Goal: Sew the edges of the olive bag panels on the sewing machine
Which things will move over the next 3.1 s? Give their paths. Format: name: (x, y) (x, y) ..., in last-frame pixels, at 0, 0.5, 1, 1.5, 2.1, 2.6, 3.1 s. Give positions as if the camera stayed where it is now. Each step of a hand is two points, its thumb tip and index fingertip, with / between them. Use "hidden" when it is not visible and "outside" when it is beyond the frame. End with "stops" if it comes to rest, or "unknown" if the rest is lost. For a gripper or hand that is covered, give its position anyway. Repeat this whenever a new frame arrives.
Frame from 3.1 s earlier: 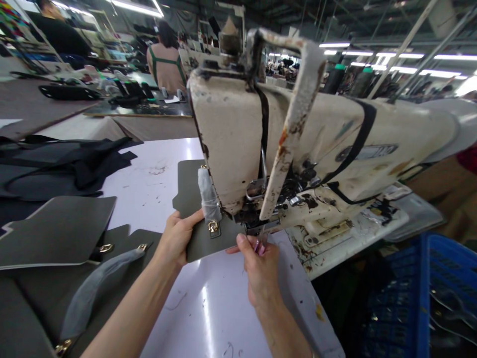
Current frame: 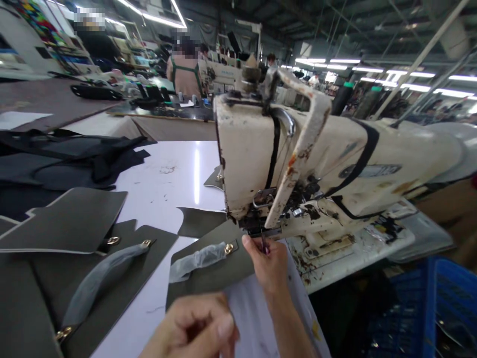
olive bag panel with wrapped handle: (209, 266) (191, 271) (191, 271) (202, 266) (207, 264) (208, 268) (208, 269)
pink thread snips: (265, 245) (206, 258) (213, 233) (257, 264) (275, 254) (283, 257) hidden
olive bag panel with wrapped handle: (203, 222) (220, 205) (203, 202) (215, 184) stops
left hand: (227, 299)/(230, 332) (212, 207)/(217, 204) (191, 210)/(200, 200) (205, 202)/(210, 187) (243, 271)/(250, 288) (242, 272)/(246, 282) (244, 273)/(246, 278)
right hand: (248, 237)/(252, 258) (212, 237)/(195, 243) (220, 222)/(208, 223) (237, 252)/(232, 258) (255, 254)/(256, 273) (257, 263)/(253, 252) unknown

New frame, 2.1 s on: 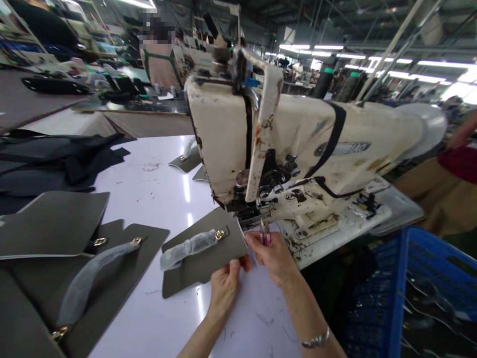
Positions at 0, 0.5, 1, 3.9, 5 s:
olive bag panel with wrapped handle: (201, 253) (202, 255) (202, 256) (174, 241) (176, 262)
pink thread snips: (265, 235) (272, 237) hidden (255, 234) (242, 232)
left hand: (236, 255)/(245, 269) (235, 255)/(240, 264) (237, 255)/(239, 260) unknown
right hand: (245, 236)/(248, 253) (247, 244)/(244, 236) unknown

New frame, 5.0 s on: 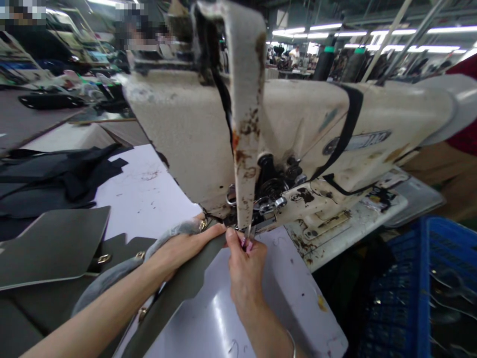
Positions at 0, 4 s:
olive bag panel with wrapped handle: (179, 278) (237, 264)
pink thread snips: (247, 242) (266, 230)
left hand: (226, 225)/(215, 239) (228, 226)/(230, 230)
right hand: (232, 229)/(225, 251) (242, 226)/(243, 238)

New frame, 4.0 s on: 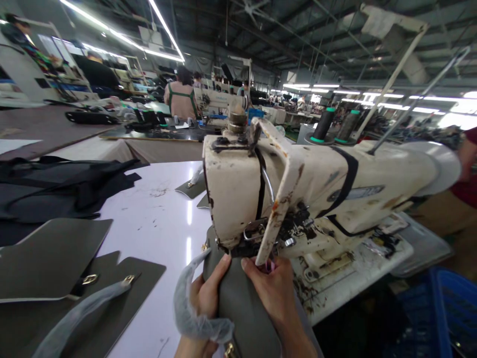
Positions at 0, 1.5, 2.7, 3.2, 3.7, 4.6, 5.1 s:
olive bag panel with wrapped handle: (235, 303) (220, 301) (204, 286) (198, 286) (216, 296) (223, 289) (223, 287)
pink thread snips: (269, 266) (264, 268) (261, 266) (241, 281) (254, 282) (264, 282) (265, 277)
left hand: (230, 256)/(230, 260) (234, 252)/(231, 250) unknown
right hand: (245, 258)/(244, 272) (242, 257)/(242, 279) (240, 260)/(234, 279) (229, 273)/(219, 296) (231, 278)/(229, 297) (235, 275)/(232, 284) (235, 273)/(232, 281)

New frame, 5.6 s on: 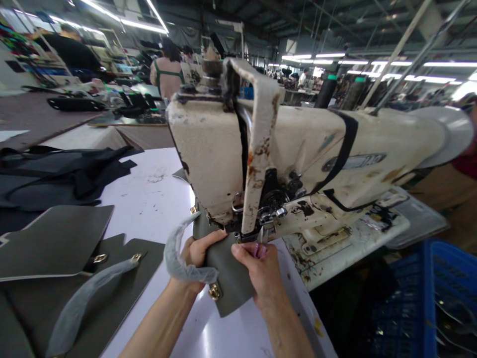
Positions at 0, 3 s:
olive bag panel with wrapped handle: (222, 259) (215, 232)
left hand: (227, 234)/(226, 231) (227, 218)/(218, 204)
right hand: (231, 245)/(229, 255) (242, 248)/(250, 251)

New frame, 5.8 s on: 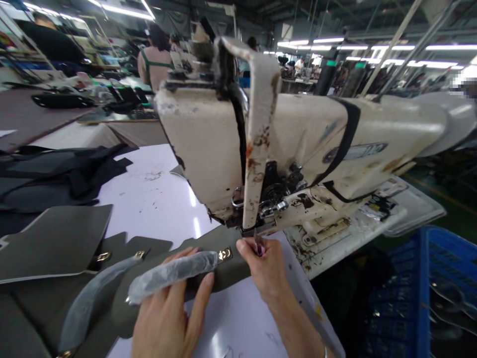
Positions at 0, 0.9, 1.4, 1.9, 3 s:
olive bag panel with wrapped handle: (183, 276) (175, 265) (183, 266) (173, 256) (211, 296)
left hand: (209, 282)/(200, 259) (208, 240)/(229, 236) unknown
right hand: (241, 243)/(255, 261) (240, 244)/(245, 265) (239, 242)/(231, 263) (236, 231)/(226, 254) (232, 235)/(231, 253)

